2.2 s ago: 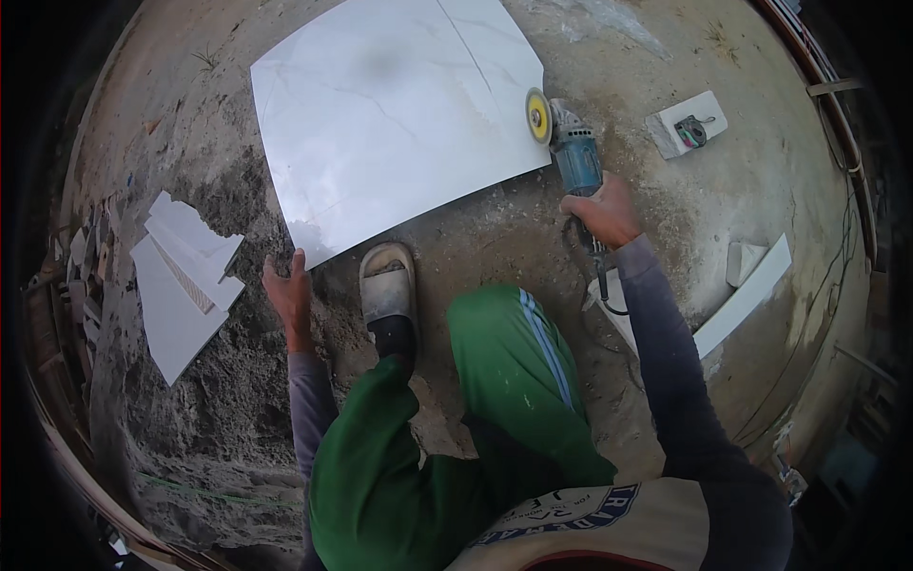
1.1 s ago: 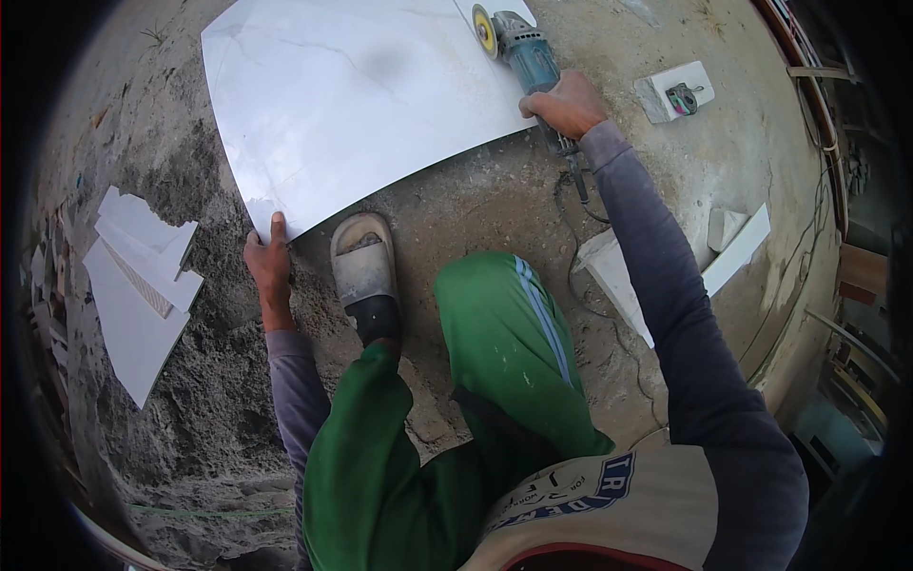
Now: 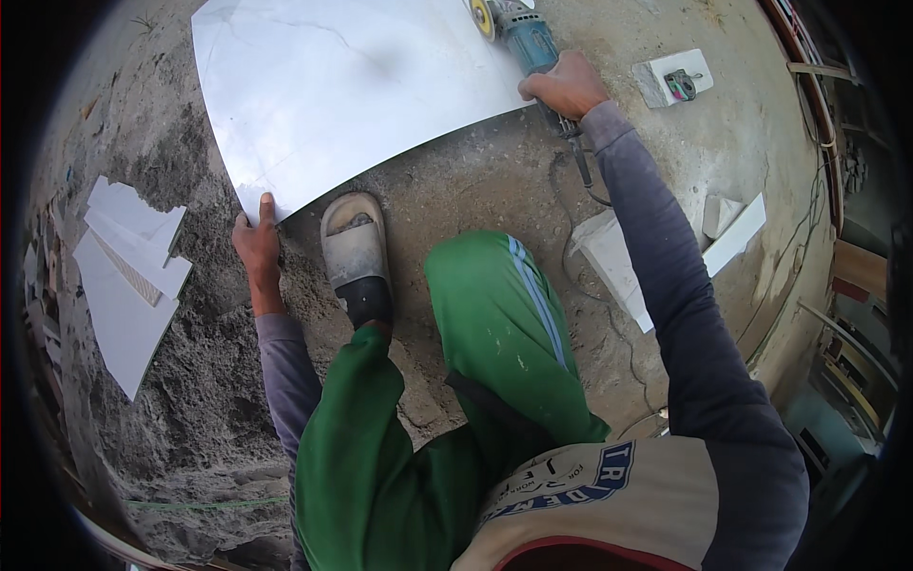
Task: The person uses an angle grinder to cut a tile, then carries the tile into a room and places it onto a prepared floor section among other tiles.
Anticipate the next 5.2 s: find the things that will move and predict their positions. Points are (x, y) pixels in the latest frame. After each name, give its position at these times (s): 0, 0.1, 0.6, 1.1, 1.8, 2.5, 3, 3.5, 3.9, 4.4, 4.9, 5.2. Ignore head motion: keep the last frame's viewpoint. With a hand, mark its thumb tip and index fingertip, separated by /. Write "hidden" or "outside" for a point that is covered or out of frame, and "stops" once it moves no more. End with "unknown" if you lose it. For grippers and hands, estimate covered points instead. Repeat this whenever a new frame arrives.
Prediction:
teal angle grinder with yellow disc: (528, 41) (529, 44) (534, 55) (539, 65) (548, 81) (554, 95) (559, 110) (563, 124) (565, 128) (565, 132) (649, 184) (691, 219)
left hand: (268, 195)/(259, 208) (268, 195)/(259, 208) (267, 194)/(258, 209) (266, 193)/(256, 206) (266, 193)/(258, 205) (266, 194)/(260, 205) (267, 194)/(257, 205) (267, 194)/(254, 205) (266, 194)/(258, 202) (267, 195)/(253, 206) (312, 410)/(353, 365) outside/(642, 560)
right hand: (530, 90)/(551, 91) (532, 92)/(552, 93) (536, 101)/(559, 101) (541, 114)/(562, 112) (551, 131)/(569, 130) (555, 145)/(572, 141) (561, 159)/(577, 152) (565, 171)/(582, 163) (565, 174)/(580, 165) (567, 181)/(584, 172) (636, 234)/(643, 224) (670, 261)/(675, 251)

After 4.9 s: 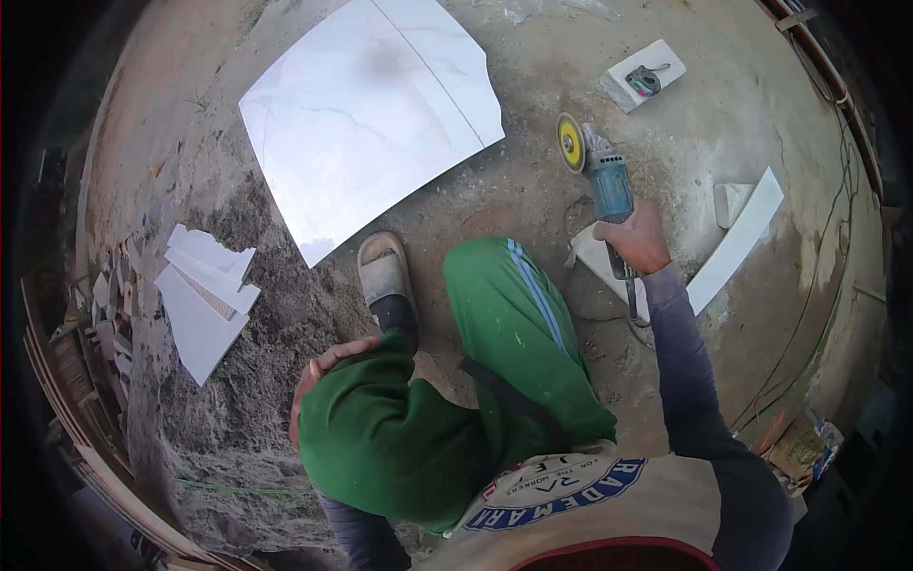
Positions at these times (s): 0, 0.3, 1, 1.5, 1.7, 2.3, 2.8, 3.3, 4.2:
teal angle grinder with yellow disc: (608, 181) (660, 204) (639, 203) (497, 101) (444, 107) (386, 148) (390, 112) (362, 25) (355, 6)
left hand: (318, 356)/(356, 339) outside/(556, 528) outside (487, 155)/(484, 168) (474, 112)/(478, 132) (387, 152)/(416, 145) (374, 136)/(410, 137) (364, 149)/(339, 137) unknown
right hand: (603, 230)/(614, 220) (646, 249)/(654, 241) (626, 247)/(632, 243) (503, 152)/(526, 140) (461, 158)/(485, 139) (408, 189)/(413, 196) (390, 160)/(400, 154) (367, 58)/(386, 50) (357, 30)/(369, 24)

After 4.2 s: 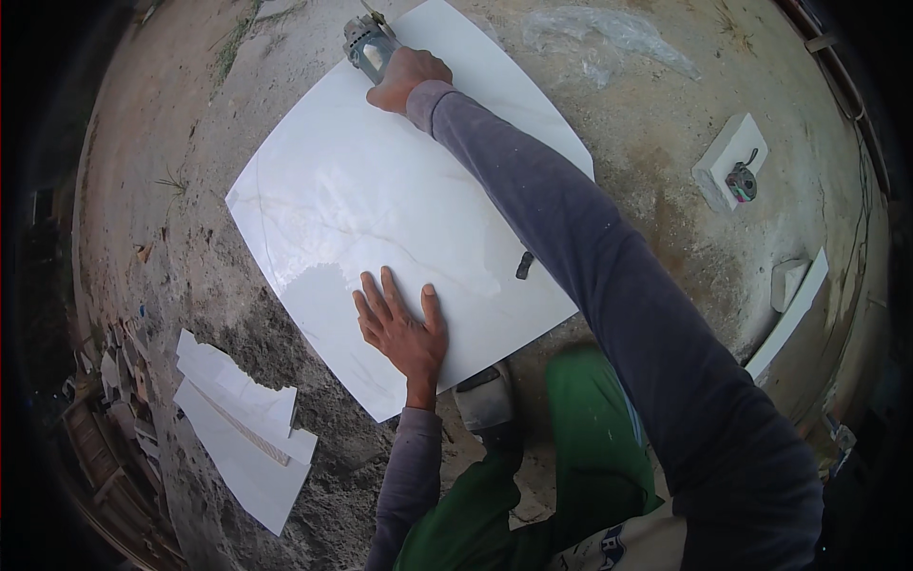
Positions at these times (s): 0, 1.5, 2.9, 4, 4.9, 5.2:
teal angle grinder with yellow disc: (375, 54) (375, 54) (391, 73) (404, 88) (419, 105) (425, 111)
right hand: (384, 95)/(398, 82) (381, 94)/(396, 76) (399, 117)/(414, 99) (412, 133)/(433, 114) (428, 153)/(448, 133) (437, 159)/(454, 139)

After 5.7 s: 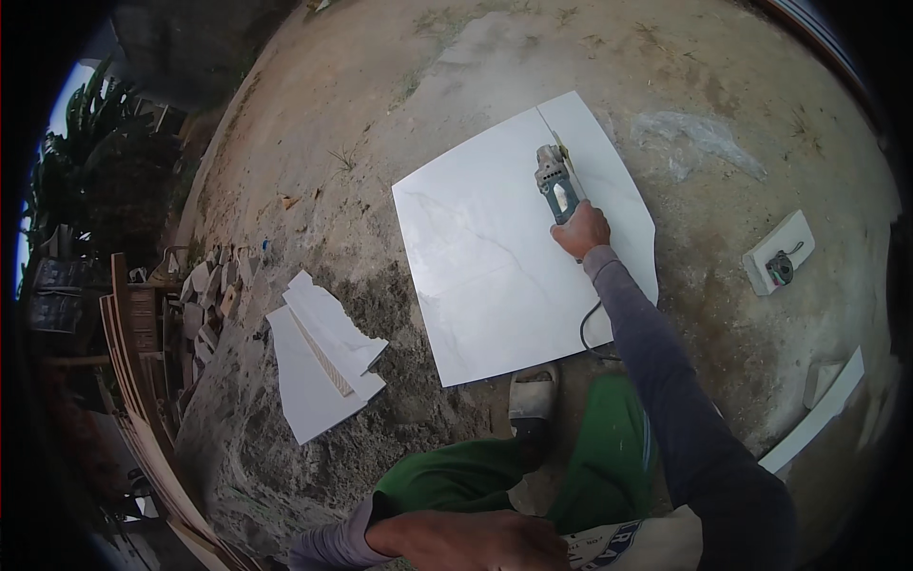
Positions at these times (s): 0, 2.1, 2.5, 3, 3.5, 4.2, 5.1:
left hand: outside (431, 551)/(447, 548) outside (510, 546)/(550, 517) (466, 542)/(526, 535) outside/(563, 528) outside/(573, 539)
right hand: (562, 227)/(580, 216) (553, 213)/(570, 202) (554, 215)/(569, 204) (553, 210)/(567, 200) (556, 215)/(572, 206) (561, 226)/(576, 215) (565, 239)/(583, 229)

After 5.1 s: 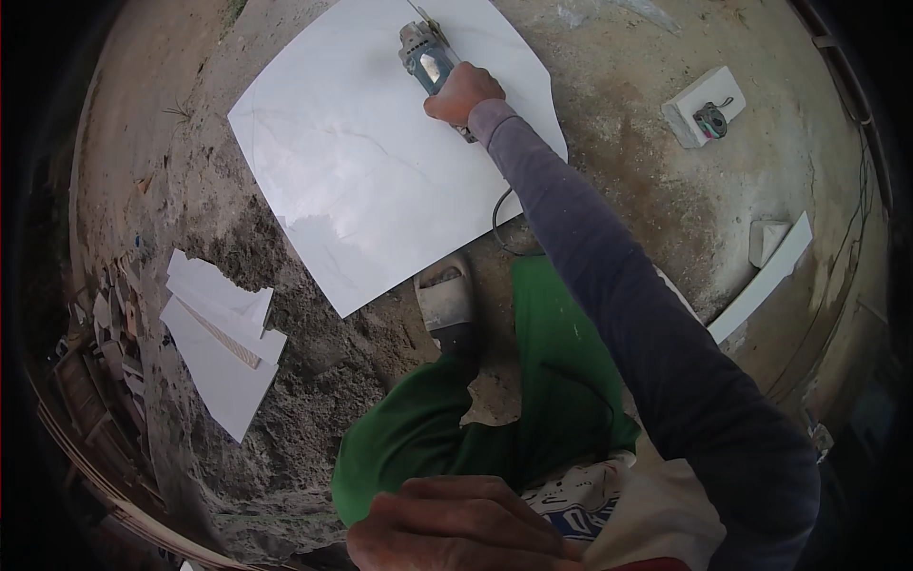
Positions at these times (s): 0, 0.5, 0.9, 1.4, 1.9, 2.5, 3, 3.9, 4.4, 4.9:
teal angle grinder with yellow disc: (431, 64) (437, 71) (441, 78) (448, 84) (467, 146) (541, 176) (496, 163) (448, 92) stops
left hand: outside/(561, 566) outside outside outside outside/(626, 559) outside outside outside outside outside
right hand: (436, 105)/(457, 91) (442, 116)/(461, 99) (447, 122)/(469, 111) (455, 131)/(474, 117) (494, 209)/(516, 179) (546, 238)/(565, 208) (511, 215)/(534, 189) (456, 140)/(476, 121) stops

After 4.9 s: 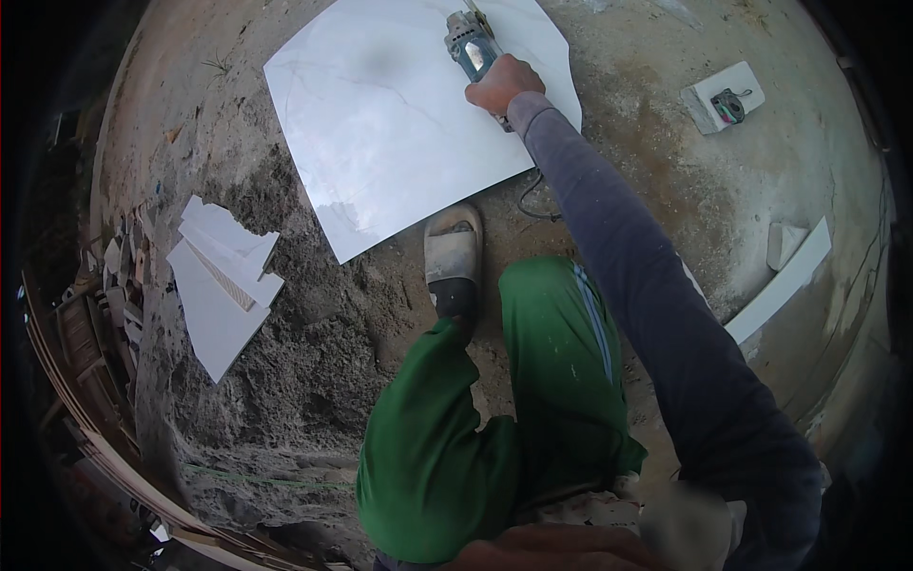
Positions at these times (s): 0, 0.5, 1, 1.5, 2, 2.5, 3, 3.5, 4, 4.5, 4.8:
teal angle grinder with yellow disc: (474, 50) (478, 58) (485, 69) (493, 80) (496, 87) (499, 99) (505, 105) (507, 110) (508, 112) (513, 121) (515, 125)
right hand: (474, 93)/(497, 79) (478, 102)/(501, 87) (485, 115)/(508, 100) (492, 127)/(515, 113) (498, 135)/(518, 121) (502, 145)/(523, 130) (509, 153)/(529, 141) (510, 158)/(532, 146) (511, 162)/(532, 151) (516, 171)/(536, 161) (519, 175)/(537, 166)

